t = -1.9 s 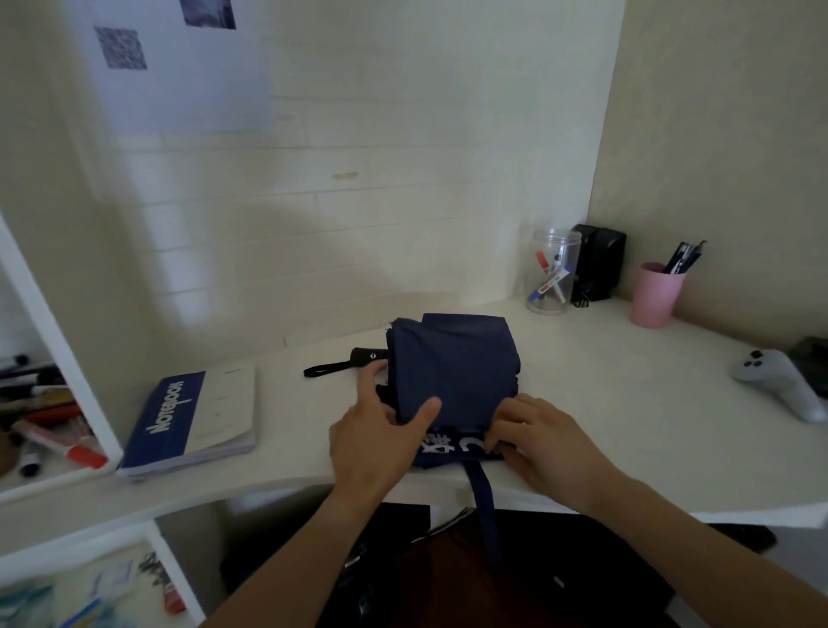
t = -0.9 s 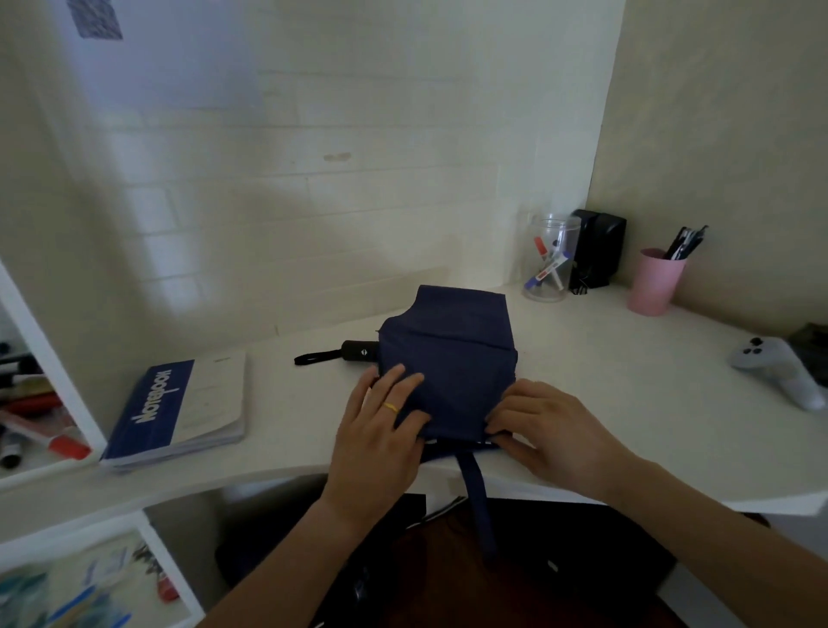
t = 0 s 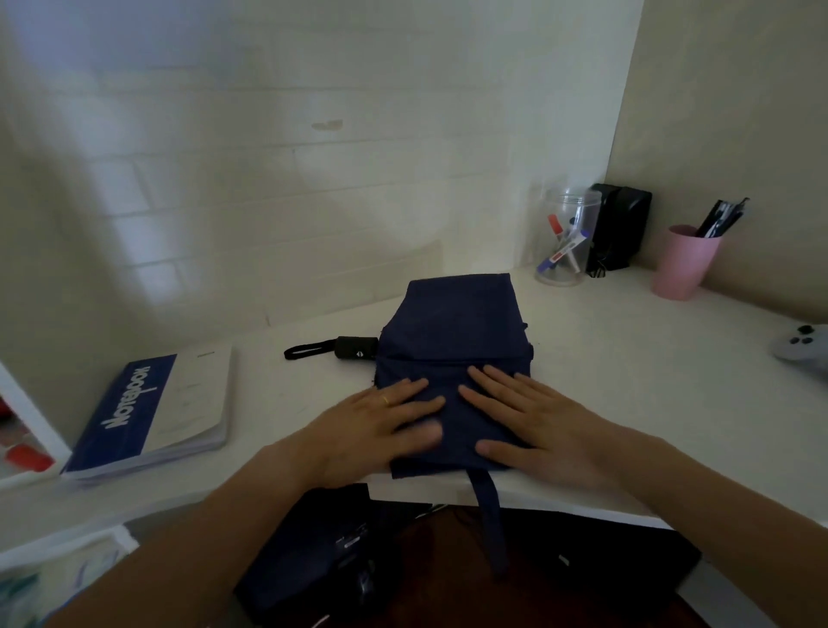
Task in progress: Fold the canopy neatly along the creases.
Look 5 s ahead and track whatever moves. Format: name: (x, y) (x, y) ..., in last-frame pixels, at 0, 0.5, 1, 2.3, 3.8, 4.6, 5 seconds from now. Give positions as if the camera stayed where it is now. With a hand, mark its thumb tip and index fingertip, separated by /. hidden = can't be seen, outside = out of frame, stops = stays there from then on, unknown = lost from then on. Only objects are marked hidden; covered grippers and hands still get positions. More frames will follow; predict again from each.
navy blue folding umbrella: (452, 368) (453, 368) (448, 368) (456, 386) (455, 384) (452, 372) (450, 404)
left hand: (428, 419)/(446, 385) (438, 452)/(451, 396) (435, 452)/(445, 394) (410, 429)/(414, 417) (451, 460)/(452, 400) (431, 461)/(443, 400) (430, 458)/(440, 410)
right hand: (480, 446)/(460, 384) (500, 284)/(520, 287) (513, 314)/(509, 301) (521, 453)/(515, 439) (486, 453)/(469, 395) (488, 281)/(491, 276) (525, 415)/(509, 415)

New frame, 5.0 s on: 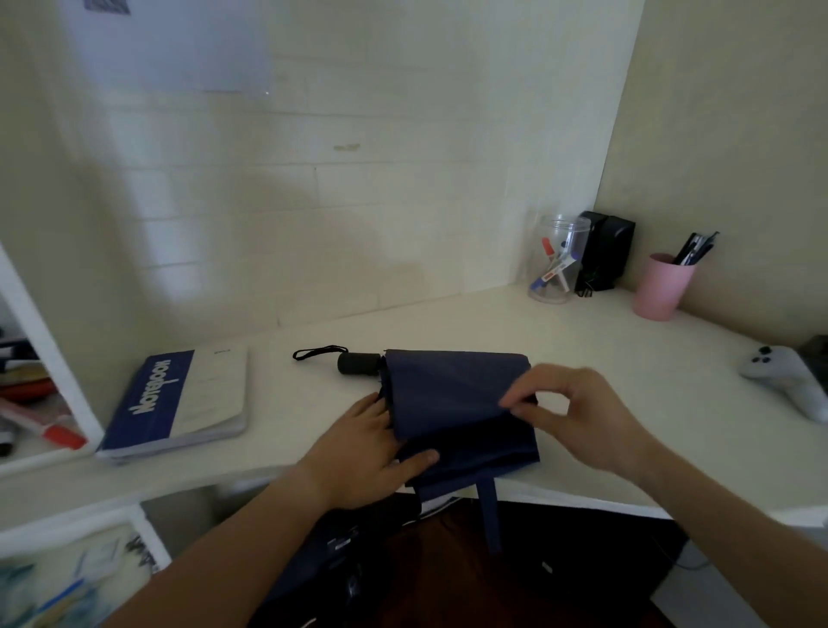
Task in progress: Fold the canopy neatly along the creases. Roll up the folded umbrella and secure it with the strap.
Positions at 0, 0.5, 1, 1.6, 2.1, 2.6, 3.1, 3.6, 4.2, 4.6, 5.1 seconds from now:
navy blue folding umbrella: (453, 401) (464, 405) (458, 400) (457, 399) (456, 404) (459, 409) (466, 418) (475, 415) (492, 418) (494, 423) (501, 430)
left hand: (434, 449)/(443, 408) (460, 379)/(463, 364) (464, 456)/(478, 413) (457, 458)/(475, 415) (456, 456)/(478, 419) (452, 465)/(478, 424) (447, 404)/(454, 364) (459, 421)/(462, 386) (476, 424)/(475, 396) (477, 435)/(485, 401) (496, 447)/(491, 415)
right hand: (519, 413)/(506, 411) (518, 453)/(499, 450) (477, 429)/(466, 388) (486, 452)/(472, 419) (488, 398)/(474, 375) (488, 415)/(480, 383) (500, 415)/(485, 392) (512, 412)/(495, 388) (537, 425)/(525, 409) (543, 422)/(525, 399) (549, 537)/(558, 490)

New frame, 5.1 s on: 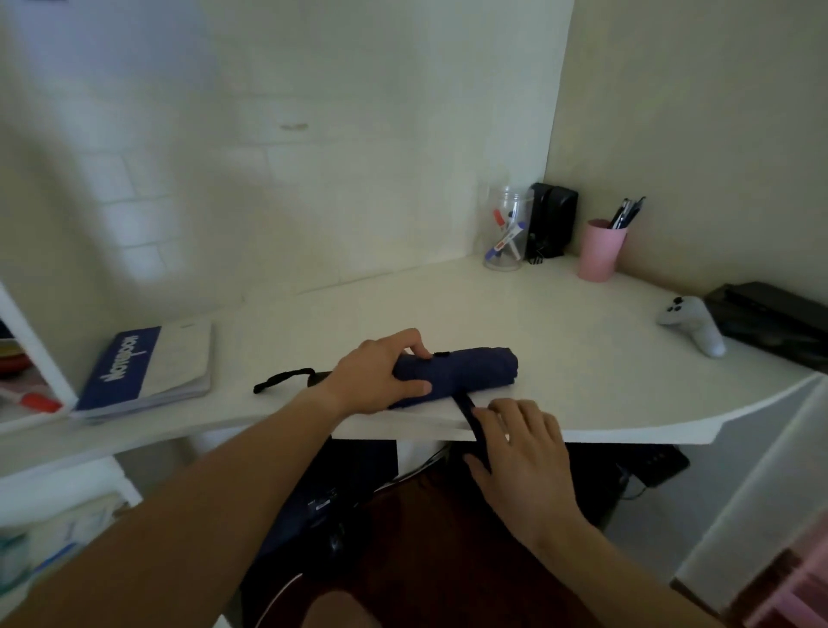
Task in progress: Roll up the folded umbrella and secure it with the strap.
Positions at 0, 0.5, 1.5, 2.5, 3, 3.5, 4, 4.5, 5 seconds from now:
navy blue folding umbrella: (433, 374) (447, 381) (450, 391) (443, 373) (459, 287) (423, 330) (440, 312) (451, 315) (564, 432)
left hand: (429, 388)/(424, 362) (446, 400)/(443, 364) (441, 406)/(448, 384) (440, 390)/(445, 346) (475, 315)/(458, 291) (414, 208)/(414, 238) (516, 290)/(503, 292) (548, 323)/(520, 337) (488, 387)/(456, 367)
right hand: (474, 459)/(482, 420) (472, 450)/(457, 431) (474, 378)/(465, 361) (464, 381)/(460, 346) (464, 301)/(475, 238) (456, 377)/(435, 379) (517, 358)/(478, 393) (538, 385)/(498, 434) (725, 494)/(720, 474)

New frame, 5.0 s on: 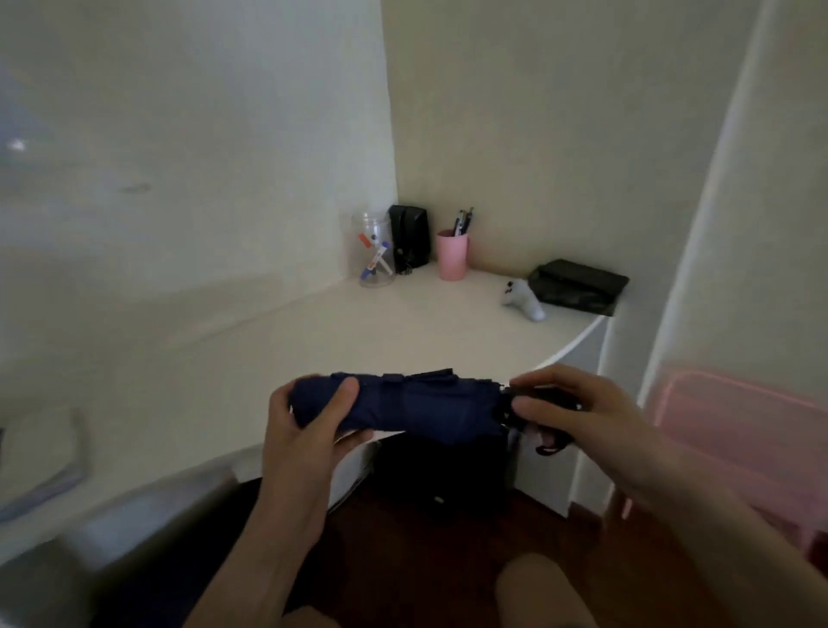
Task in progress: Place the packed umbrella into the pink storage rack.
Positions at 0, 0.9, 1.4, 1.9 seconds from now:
navy blue folding umbrella: (414, 404) (793, 451) (739, 452) (723, 477)
left hand: (352, 387)/(329, 379) (740, 448)/(778, 427) (709, 442)/(728, 440) (698, 466)/(702, 462)
right hand: (512, 412)/(513, 401) (826, 479)/(818, 443) (758, 465)/(754, 454) (745, 484)/(745, 479)

